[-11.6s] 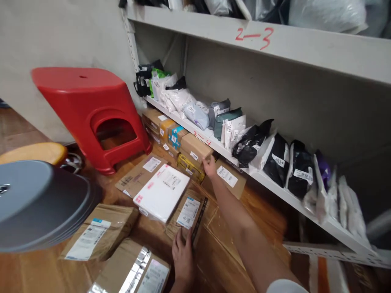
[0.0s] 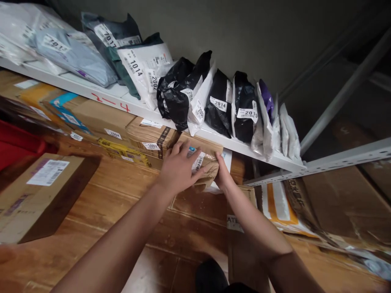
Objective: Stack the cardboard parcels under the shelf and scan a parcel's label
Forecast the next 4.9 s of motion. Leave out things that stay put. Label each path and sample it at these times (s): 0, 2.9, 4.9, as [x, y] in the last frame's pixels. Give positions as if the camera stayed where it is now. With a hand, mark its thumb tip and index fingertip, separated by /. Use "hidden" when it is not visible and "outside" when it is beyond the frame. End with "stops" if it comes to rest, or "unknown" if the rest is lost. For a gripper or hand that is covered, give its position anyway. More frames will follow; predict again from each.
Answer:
cardboard box with WATER TIME tape: [246, 240] [246, 240] [247, 230]
crumpled cardboard parcel with blue-edged label: [199, 160] [146, 282] [146, 282]
flat cardboard box with purple print: [43, 195] [87, 261] [193, 149]
left hand: [207, 169]/[202, 149] outside/[73, 245] [206, 263]/[194, 233]

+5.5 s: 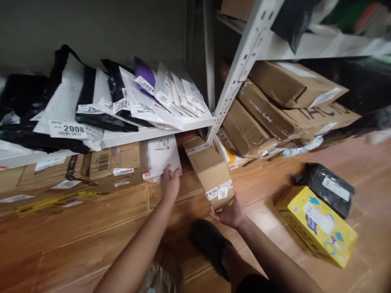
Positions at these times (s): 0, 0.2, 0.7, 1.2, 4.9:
cardboard box with WATER TIME tape: [209, 173] [214, 173] [243, 187] stops
left hand: [178, 172]/[169, 167] [176, 175]/[162, 162] [183, 183]/[167, 171] [153, 176]/[143, 175] unknown
right hand: [230, 190]/[217, 196] [235, 193]/[221, 198] [238, 211]/[236, 214] unknown

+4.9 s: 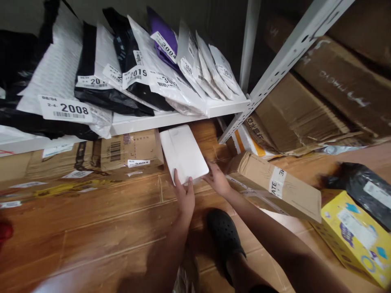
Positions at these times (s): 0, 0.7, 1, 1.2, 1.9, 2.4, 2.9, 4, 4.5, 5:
white box with red logo: [183, 154] [174, 148] [172, 147] [173, 149] [173, 149] [173, 149] [173, 149] [173, 149] hidden hidden
cardboard box with WATER TIME tape: [275, 187] [266, 185] [263, 185] [237, 177] [204, 141] [202, 143] stops
crumpled cardboard parcel with blue-edged label: [186, 275] [186, 275] [186, 275] [186, 275] [177, 286] [170, 289] [187, 244] [211, 222] [196, 160] [188, 160]
right hand: [200, 177]/[207, 160] [287, 216]/[298, 182] [288, 211]/[294, 181] [258, 208]/[272, 182] [194, 153]/[212, 134] [215, 163]/[216, 158] [200, 228]/[195, 211] [232, 162]/[226, 155] [221, 144]/[212, 139] [189, 179]/[203, 137]

